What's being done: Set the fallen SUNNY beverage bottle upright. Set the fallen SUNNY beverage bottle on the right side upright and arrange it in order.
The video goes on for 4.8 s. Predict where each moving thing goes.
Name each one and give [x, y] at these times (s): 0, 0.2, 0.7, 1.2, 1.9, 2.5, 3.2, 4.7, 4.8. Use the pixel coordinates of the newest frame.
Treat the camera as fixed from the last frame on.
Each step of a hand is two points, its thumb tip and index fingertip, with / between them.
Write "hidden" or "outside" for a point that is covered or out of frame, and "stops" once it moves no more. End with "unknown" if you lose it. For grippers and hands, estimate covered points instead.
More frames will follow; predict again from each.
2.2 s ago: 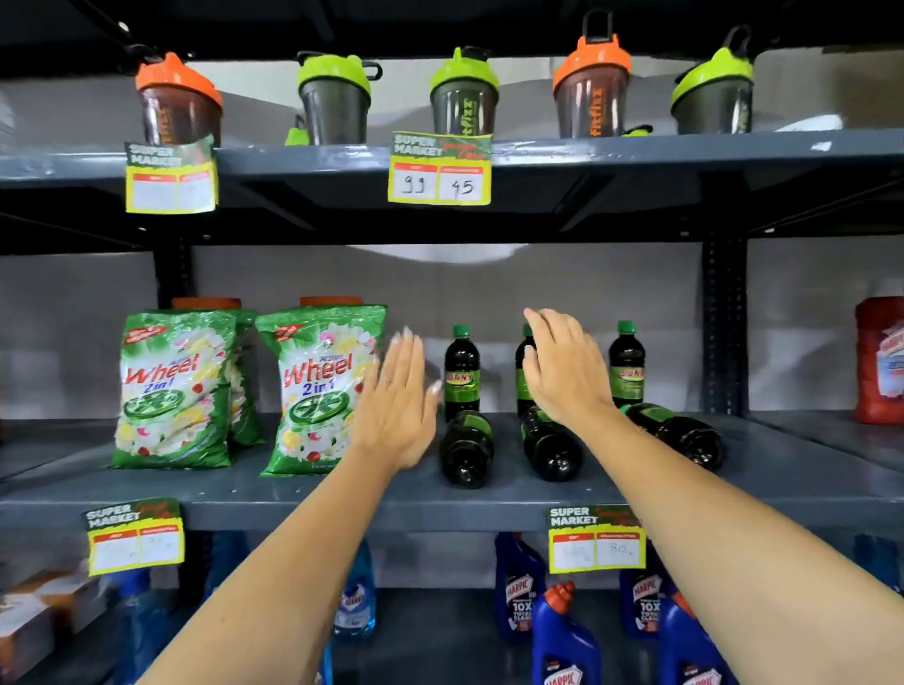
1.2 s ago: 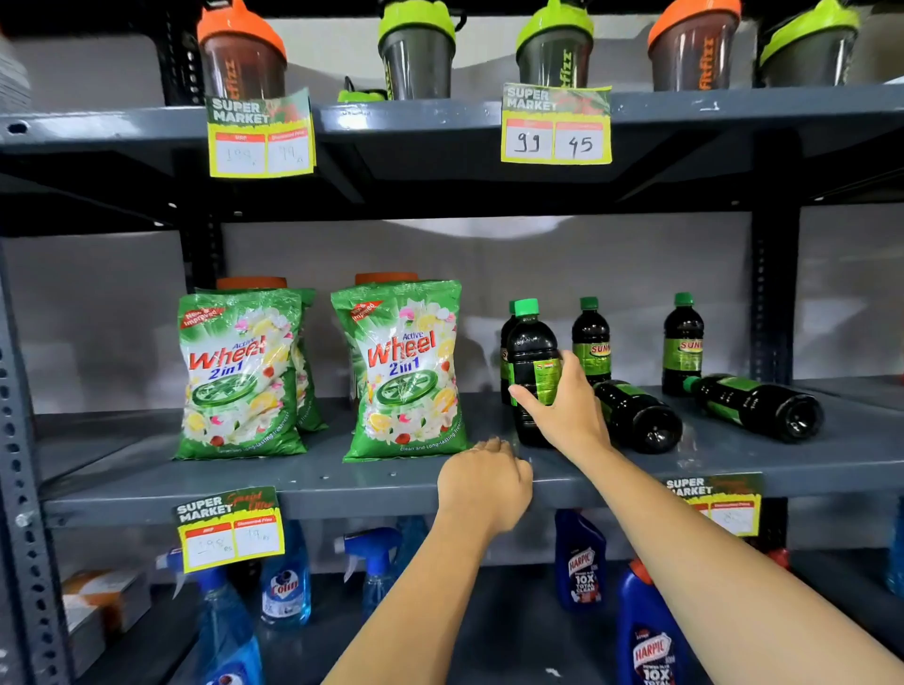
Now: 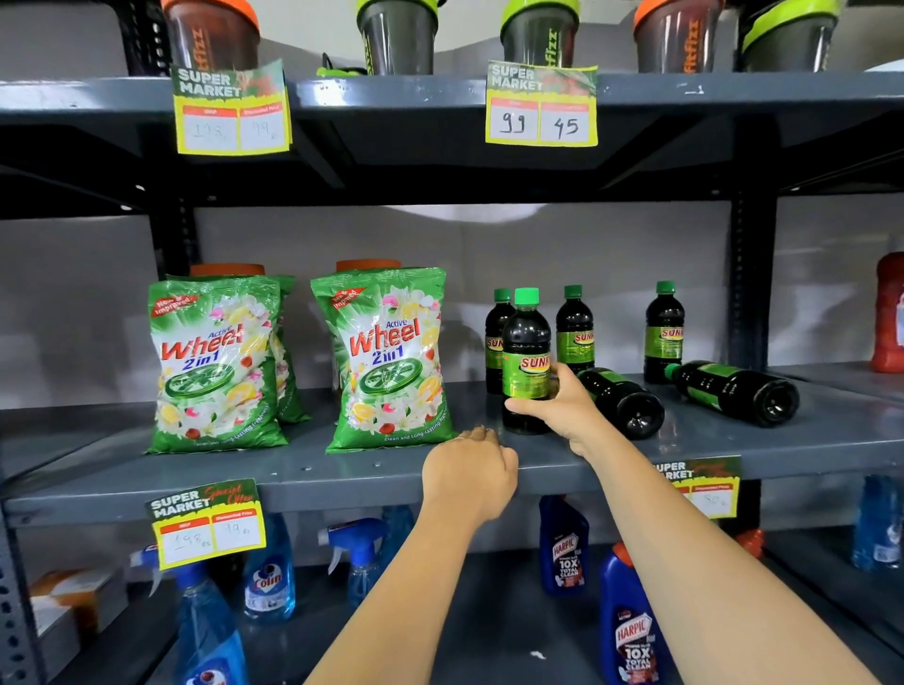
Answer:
dark SUNNY bottle with green cap: [621, 401] [621, 401] [621, 401] [621, 401] [605, 409] [607, 354] [606, 357] [636, 364] [636, 369]
left hand: [499, 446]/[488, 433] [499, 435]/[488, 423] [494, 438]/[483, 428] [497, 446]/[488, 435] [645, 479]/[616, 458] [643, 467]/[616, 446] stops
right hand: [507, 409]/[533, 367] [494, 400]/[532, 362] [505, 406]/[530, 375] [515, 427]/[549, 388] [594, 367]/[617, 391] [603, 383]/[625, 352] [612, 407]/[617, 371] [632, 415]/[650, 375] [635, 415]/[651, 369]

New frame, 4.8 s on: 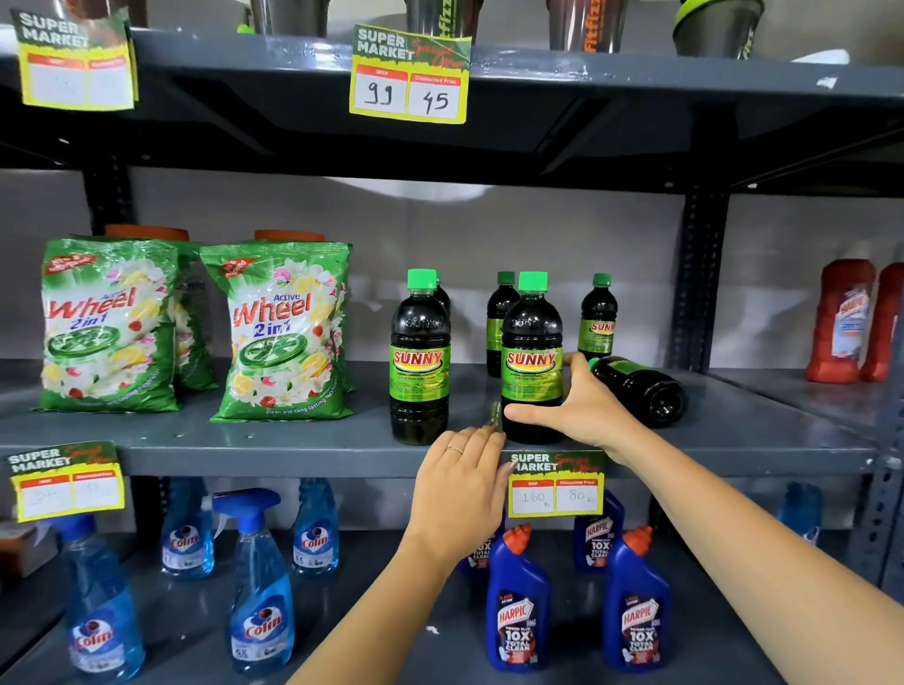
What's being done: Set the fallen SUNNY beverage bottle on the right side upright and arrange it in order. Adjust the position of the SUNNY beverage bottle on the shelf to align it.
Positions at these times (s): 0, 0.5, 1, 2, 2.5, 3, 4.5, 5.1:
dark SUNNY bottle with green cap: [531, 360] [521, 358] [521, 358] [521, 358] [521, 358] [521, 358] [540, 356] [554, 359]
dark SUNNY bottle with green cap: [640, 390] [640, 390] [644, 340] [645, 342] [637, 342] [636, 341] [680, 355] [672, 357]
left hand: [509, 462]/[495, 439] [615, 467]/[607, 433] [613, 474]/[603, 465] [636, 447]/[616, 445] [624, 464]/[617, 455] [619, 455]/[609, 449] [567, 400]/[497, 352] [588, 424]/[533, 397]
right hand: [506, 406]/[544, 362] [618, 339]/[644, 376] [627, 346]/[641, 356] [635, 389]/[652, 352] [624, 388]/[655, 357] [620, 384]/[643, 354] [669, 416]/[694, 365] [670, 418]/[688, 368]

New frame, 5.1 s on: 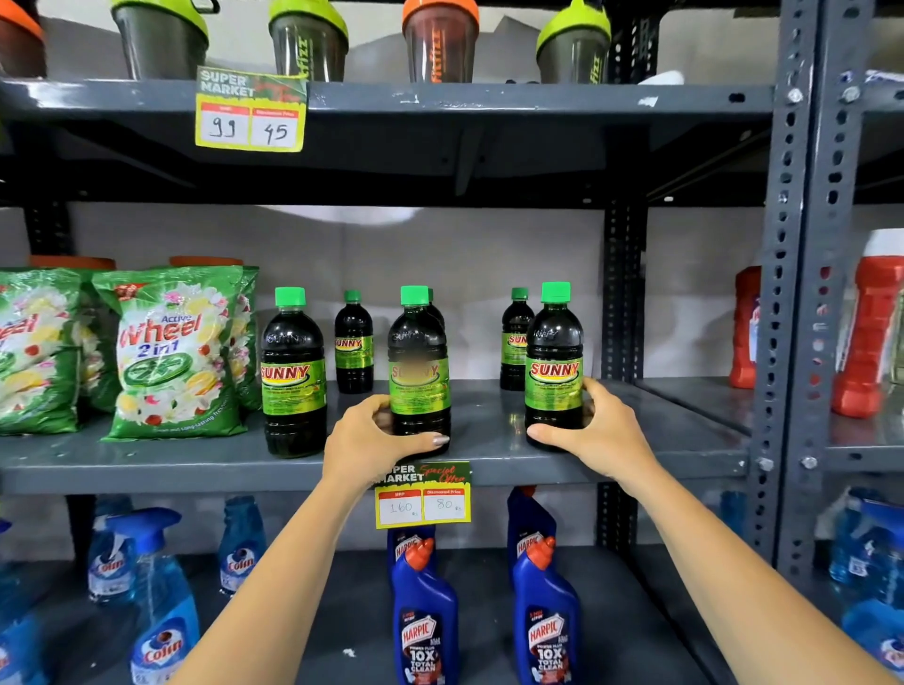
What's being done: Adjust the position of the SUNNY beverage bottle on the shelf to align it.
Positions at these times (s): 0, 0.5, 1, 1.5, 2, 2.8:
left hand: [447, 434]/[411, 410] [379, 396]/[343, 370] [306, 427]/[272, 398] [313, 433]/[281, 420] [263, 403]/[251, 399] [442, 435]/[395, 405]
right hand: [531, 426]/[561, 378] [565, 394]/[592, 361] [405, 443]/[442, 400] [406, 444]/[433, 408] [394, 441]/[453, 381] [522, 437]/[549, 403]

